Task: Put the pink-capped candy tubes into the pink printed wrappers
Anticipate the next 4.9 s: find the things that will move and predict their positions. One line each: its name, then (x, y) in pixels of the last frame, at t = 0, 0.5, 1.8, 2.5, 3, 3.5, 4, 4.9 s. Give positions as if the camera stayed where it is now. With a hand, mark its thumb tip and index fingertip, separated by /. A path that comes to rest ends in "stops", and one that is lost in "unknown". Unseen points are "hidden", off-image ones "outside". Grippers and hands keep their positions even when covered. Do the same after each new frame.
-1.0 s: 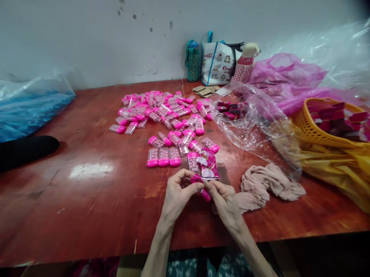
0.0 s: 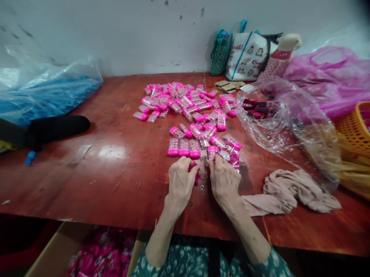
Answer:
pink printed wrapper: (194, 172) (191, 171) (191, 161) (198, 161) (199, 162) (205, 164) (210, 164) (202, 166)
pink-capped candy tube: (212, 155) (206, 168) (205, 175) (214, 179) (212, 176) (213, 173) (216, 173) (210, 174)
left hand: (196, 166)/(196, 173) (195, 165)/(193, 169) (194, 159)/(189, 152) (201, 166)/(207, 162) (207, 170)/(210, 168) (212, 173)/(215, 170) (213, 176)/(217, 170) (207, 170)/(213, 170)
right hand: (210, 161)/(213, 163) (210, 174)/(213, 172) (205, 183)/(204, 180) (213, 183)/(208, 180) (211, 185)/(207, 178) (213, 184)/(209, 183) (217, 183)/(212, 182) (211, 179)/(207, 185)

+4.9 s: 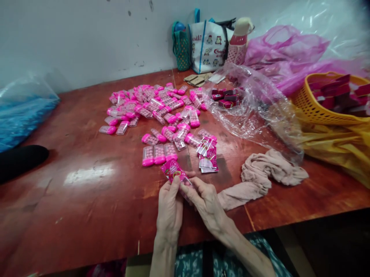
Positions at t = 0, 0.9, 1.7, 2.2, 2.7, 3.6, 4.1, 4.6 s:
pink printed wrapper: (207, 146) (207, 146) (207, 146) (207, 146) (205, 142) (207, 177) (194, 196) (190, 191)
left hand: (179, 176)/(187, 174) (184, 181)/(196, 182) unknown
right hand: (184, 185)/(183, 191) (185, 185)/(186, 203) (241, 194)/(240, 179) (243, 184)/(239, 189) (241, 181)/(240, 187) (209, 184)/(209, 194) (200, 193)/(205, 211) (197, 192)/(203, 208)

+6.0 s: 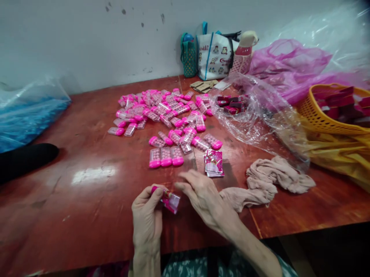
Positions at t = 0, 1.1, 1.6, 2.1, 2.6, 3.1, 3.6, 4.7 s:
pink printed wrapper: (167, 199) (153, 193) (159, 194) (167, 187) (170, 186) (173, 186) (165, 182) (172, 173)
pink-capped candy tube: (177, 155) (185, 183) (182, 199) (186, 195) (187, 199) (188, 196) hidden (184, 188)
left hand: (164, 189)/(161, 189) (145, 186)/(144, 188) (158, 187)/(158, 190) (176, 188)/(177, 186) (178, 192)/(176, 185) (186, 195)/(183, 188) (172, 189)/(177, 183) (175, 186)/(181, 182)
right hand: (180, 183)/(178, 180) (173, 192)/(182, 187) (166, 212)/(174, 202) (172, 206)/(178, 194) (173, 218)/(180, 179) (180, 209)/(185, 172) unknown

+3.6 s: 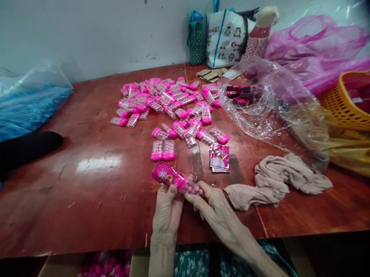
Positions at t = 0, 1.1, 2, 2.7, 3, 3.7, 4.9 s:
pink printed wrapper: (168, 175) (176, 167) (181, 166) (173, 170) (179, 170) (170, 173) (174, 171)
pink-capped candy tube: hidden (187, 182) (192, 180) (185, 186) (191, 183) (183, 187) (189, 189)
left hand: (176, 183)/(180, 177) (178, 180)/(185, 177) (184, 179)/(189, 174) (176, 178)/(183, 176) (181, 183)/(184, 183) (172, 180)/(175, 177) (177, 178)/(178, 182)

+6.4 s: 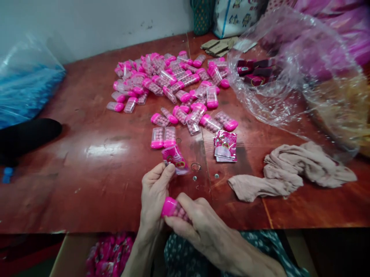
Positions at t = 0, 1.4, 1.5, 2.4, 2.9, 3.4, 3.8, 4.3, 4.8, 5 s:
pink printed wrapper: (175, 158) (184, 180) (185, 182) (185, 182) (177, 186) (186, 189) (171, 183) (164, 180) (175, 183) (177, 182)
pink-capped candy tube: (176, 209) (202, 183) (202, 183) (202, 183) (202, 183) (202, 183) (202, 183) (205, 182) (203, 187) (202, 188)
left hand: (175, 166)/(178, 168) (179, 183)/(178, 183) (180, 184)/(180, 183) (174, 174)/(177, 177) (168, 173)/(170, 175) (174, 176)/(178, 177) (163, 176)/(162, 178) (152, 176)/(151, 180) (170, 176)/(168, 178) (170, 174)/(169, 176)
right hand: (175, 227)/(176, 216) (195, 180)/(196, 190) (194, 180)/(194, 189) (188, 190)/(190, 195) (185, 198)/(187, 204) (197, 183)/(194, 176) (225, 175)/(211, 165) (198, 187)/(205, 188) (196, 188)/(198, 191) (194, 192)/(193, 192)

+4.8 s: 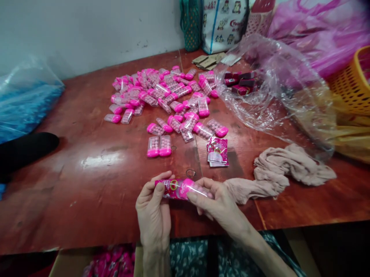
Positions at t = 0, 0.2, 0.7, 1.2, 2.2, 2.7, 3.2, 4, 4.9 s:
pink printed wrapper: (169, 189) (172, 188) (172, 186) (169, 179) (180, 175) (155, 191) hidden hidden hidden
pink-capped candy tube: (195, 191) (195, 192) (195, 190) (195, 187) (188, 180) (162, 197) hidden hidden hidden
beige cloth: (277, 168) (277, 168) (277, 168) (277, 168) (277, 168) (277, 168) (281, 166) (288, 167) (288, 167)
left hand: (165, 182)/(163, 184) (164, 181)/(164, 182) (158, 182)/(158, 179) (178, 182)/(179, 179) (189, 184)/(197, 186) (156, 202)/(165, 199) unknown
right hand: (189, 193)/(192, 196) (188, 197)/(187, 197) (187, 198)/(182, 180) (186, 194)/(189, 192) (191, 188)/(191, 200) (195, 199)/(197, 199) (230, 171)/(233, 181) (231, 152)/(226, 152) (233, 150)/(231, 151)

